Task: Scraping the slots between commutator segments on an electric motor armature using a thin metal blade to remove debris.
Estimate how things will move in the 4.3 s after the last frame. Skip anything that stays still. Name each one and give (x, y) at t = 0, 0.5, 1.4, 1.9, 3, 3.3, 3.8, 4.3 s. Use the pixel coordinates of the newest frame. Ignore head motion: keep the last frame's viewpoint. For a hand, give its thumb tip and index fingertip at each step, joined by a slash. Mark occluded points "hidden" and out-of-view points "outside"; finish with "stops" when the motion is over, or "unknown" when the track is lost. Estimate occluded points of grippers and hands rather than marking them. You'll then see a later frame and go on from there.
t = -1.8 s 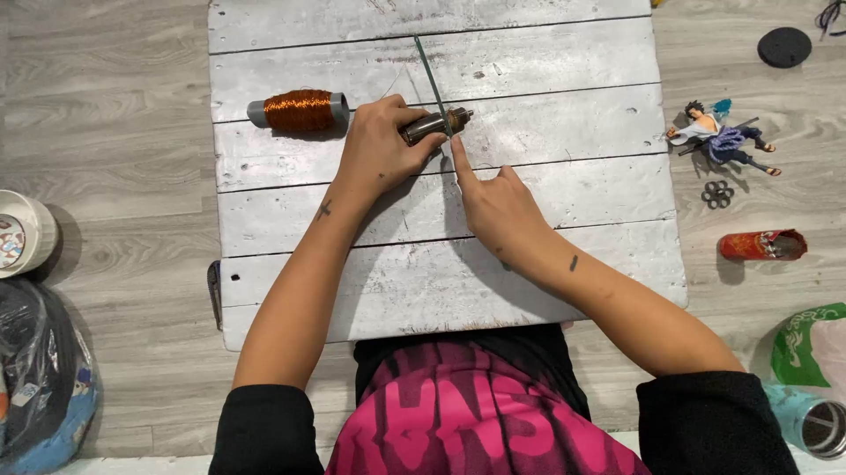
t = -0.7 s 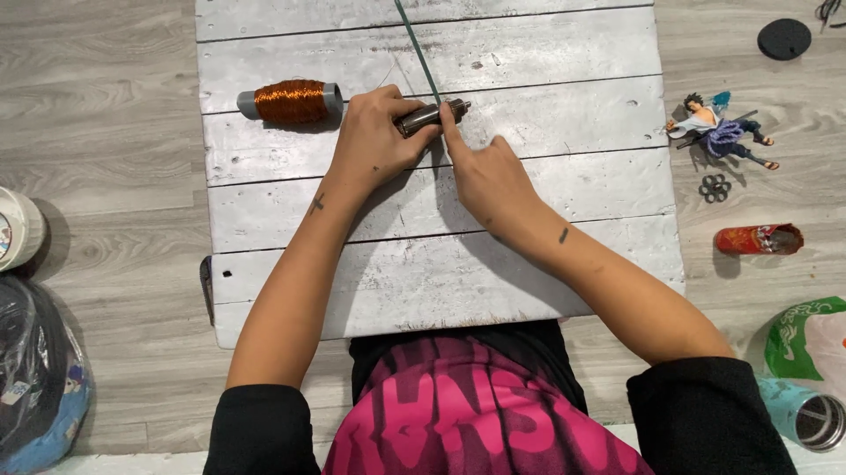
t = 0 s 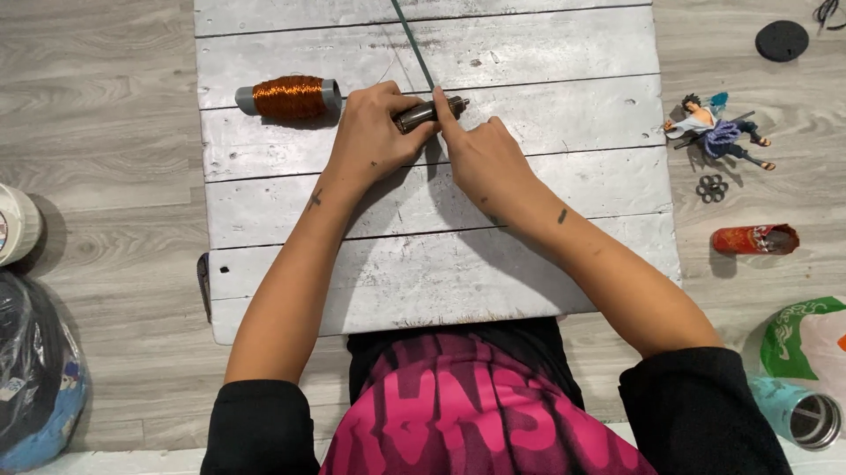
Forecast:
green hacksaw blade: (438, 99) (446, 117) (535, 70) (506, 97) (455, 132) (457, 133) (473, 171) (474, 180)
right hand: (474, 148)/(436, 92) (478, 174)/(446, 111) (537, 77)/(541, 20) (512, 128)/(503, 59) (461, 182)/(457, 116) (459, 185)/(460, 120) (473, 223)/(475, 157) (480, 223)/(476, 165)

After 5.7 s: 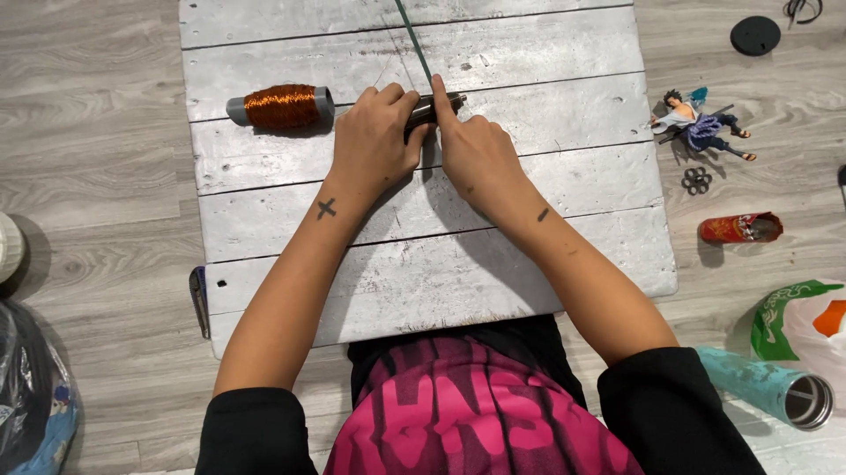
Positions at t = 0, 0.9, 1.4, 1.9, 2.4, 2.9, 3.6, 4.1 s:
dark metal motor armature: (419, 111) (419, 113) (417, 110) (426, 139) (452, 228) (463, 130) stops
green hacksaw blade: (438, 96) (476, 193) (477, 187) (555, 204) (581, 199) (518, 184) (494, 189) (492, 191)
left hand: (424, 127)/(412, 108) (431, 128)/(416, 102) (430, 124)/(414, 99) (439, 154)/(426, 121) (464, 245)/(456, 201) (474, 146)/(466, 114) (465, 150)/(459, 119) (465, 146)/(459, 116)
right hand: (458, 138)/(436, 80) (485, 223)/(474, 172) (484, 212)/(474, 162) (566, 241)/(558, 190) (592, 253)/(592, 185) (524, 237)/(527, 168) (497, 233)/(501, 170) (500, 237)/(501, 175)

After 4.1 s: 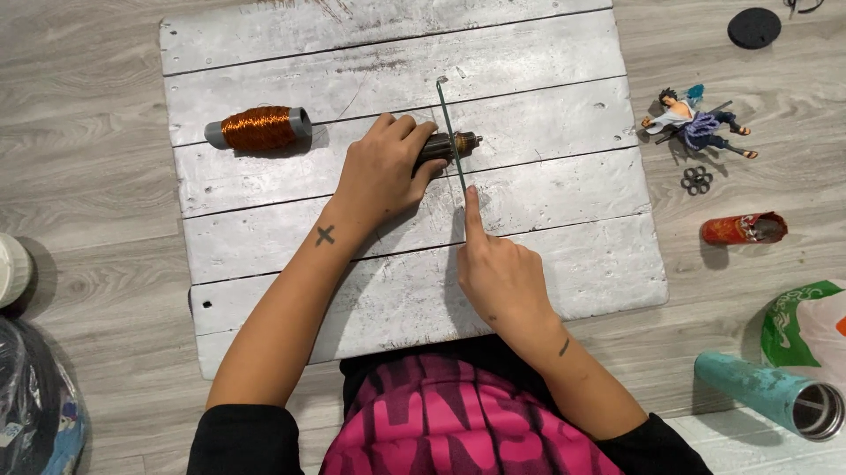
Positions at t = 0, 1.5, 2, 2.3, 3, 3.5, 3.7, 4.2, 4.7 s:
green hacksaw blade: (468, 206) (498, 253) (458, 157) (476, 214) (466, 187) (479, 211) (458, 164) (480, 221) (459, 161)
right hand: (478, 252)/(476, 190) (514, 286)/(493, 224) (472, 202)/(457, 144) (492, 259)/(478, 198) (482, 229)/(470, 170) (500, 254)/(481, 195) (477, 206)/(460, 149) (500, 265)/(480, 206) (477, 204)/(463, 146)

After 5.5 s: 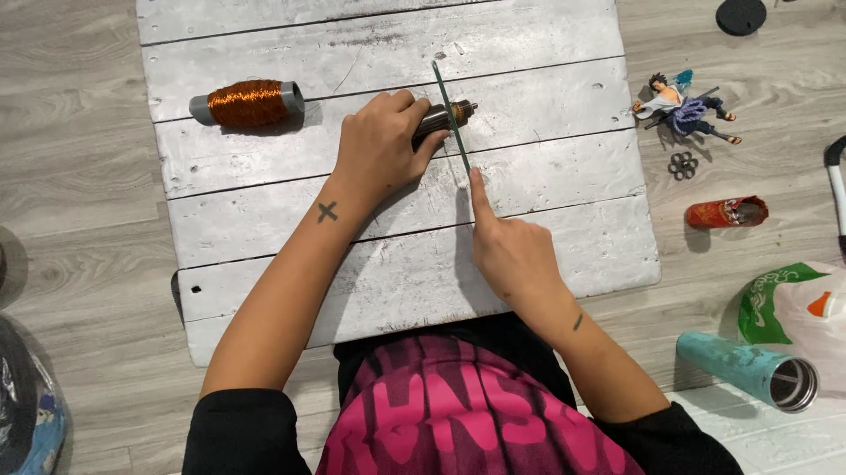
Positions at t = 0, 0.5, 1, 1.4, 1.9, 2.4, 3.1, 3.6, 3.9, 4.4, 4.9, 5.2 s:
dark metal motor armature: (431, 120) (430, 118) (430, 118) (429, 117) (432, 121) (431, 123) (436, 125) (434, 127) (433, 126) (433, 125) (374, 92) (376, 93)
green hacksaw blade: (473, 183) (479, 178) (479, 183) (464, 149) (466, 155) (469, 160) (479, 165) (506, 147) (500, 144) (470, 152) (440, 96) (428, 68)
left hand: (443, 136)/(426, 108) (442, 133)/(425, 106) (443, 131)/(425, 106) (441, 131)/(423, 104) (441, 136)/(427, 106) (442, 139)/(427, 110) (443, 138)/(429, 111) (442, 140)/(431, 111) (441, 142)/(430, 110) (440, 141)/(428, 111) (392, 106)/(383, 72) (398, 101)/(378, 78)
right hand: (489, 225)/(477, 167) (496, 217)/(481, 161) (500, 220)/(481, 163) (478, 178)/(463, 130) (480, 190)/(470, 142) (479, 191)/(472, 145) (485, 187)/(491, 147) (518, 172)/(514, 139) (510, 165)/(509, 129) (481, 175)/(480, 157) (472, 121)/(463, 102) (477, 89)/(447, 71)

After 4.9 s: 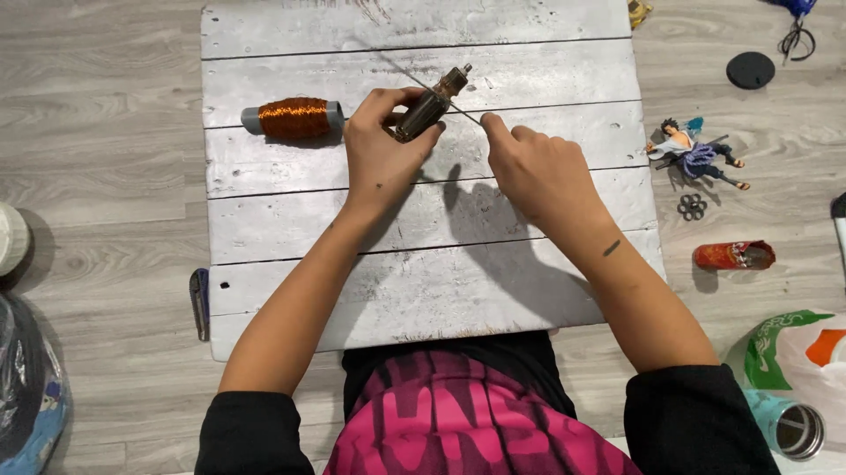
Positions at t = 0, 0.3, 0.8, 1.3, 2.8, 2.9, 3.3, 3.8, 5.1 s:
dark metal motor armature: (422, 113) (425, 115) (441, 126) (438, 136) (441, 159) (440, 155) (434, 153) (438, 168) (430, 174)
green hacksaw blade: (476, 123) (470, 97) (465, 130) (457, 142) (445, 167) (445, 164) (448, 157) (440, 178) (427, 178)
left hand: (436, 127)/(431, 97) (444, 123)/(428, 102) (454, 144)/(446, 122) (472, 155)/(456, 127) (463, 178)/(445, 175) (464, 176)/(444, 175) (465, 168)/(432, 175) (463, 198)/(432, 200) (458, 199)/(417, 198)
right hand: (504, 146)/(497, 129) (513, 119)/(487, 101) (489, 132)/(481, 125) (484, 138)/(473, 127) (467, 186)/(471, 219) (465, 183)/(469, 216) (465, 172)/(467, 208) (458, 194)/(466, 227) (450, 196)/(459, 231)

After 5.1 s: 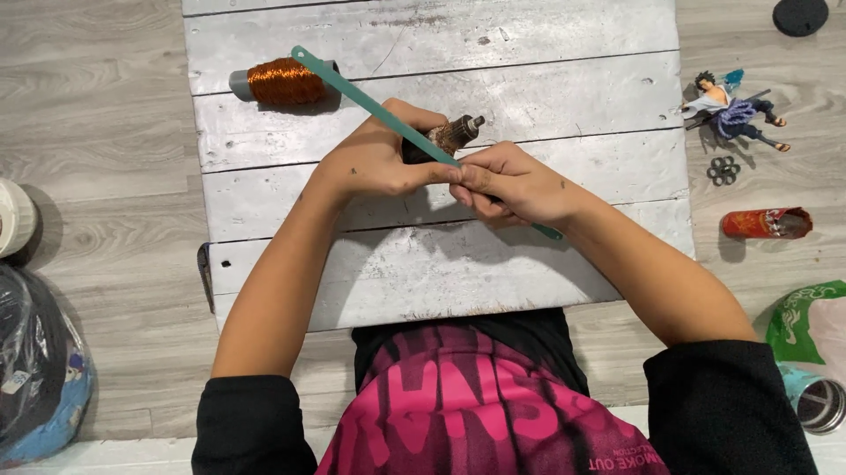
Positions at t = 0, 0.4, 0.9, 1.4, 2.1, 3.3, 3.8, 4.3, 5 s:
dark metal motor armature: (434, 142) (427, 139) (435, 147) (433, 142) (441, 125) (441, 143) (445, 141) (459, 123) (462, 111)
green hacksaw blade: (430, 148) (434, 142) (429, 153) (432, 153) (450, 124) (559, 59) (503, 75) (487, 70) (482, 73)
left hand: (464, 171)/(419, 170) (463, 165)/(426, 168) (465, 173)/(434, 177) (458, 173)/(453, 154) (471, 143)/(450, 126) (445, 89)/(482, 130) (443, 111)/(487, 111) (454, 139)/(474, 75) (464, 119)/(470, 60)
right hand: (456, 168)/(466, 206) (457, 164)/(464, 202) (459, 171)/(470, 209) (455, 172)/(470, 209) (467, 140)/(474, 185) (565, 54)/(540, 103) (483, 124)/(472, 92) (487, 116)/(490, 111) (492, 111)/(496, 97)

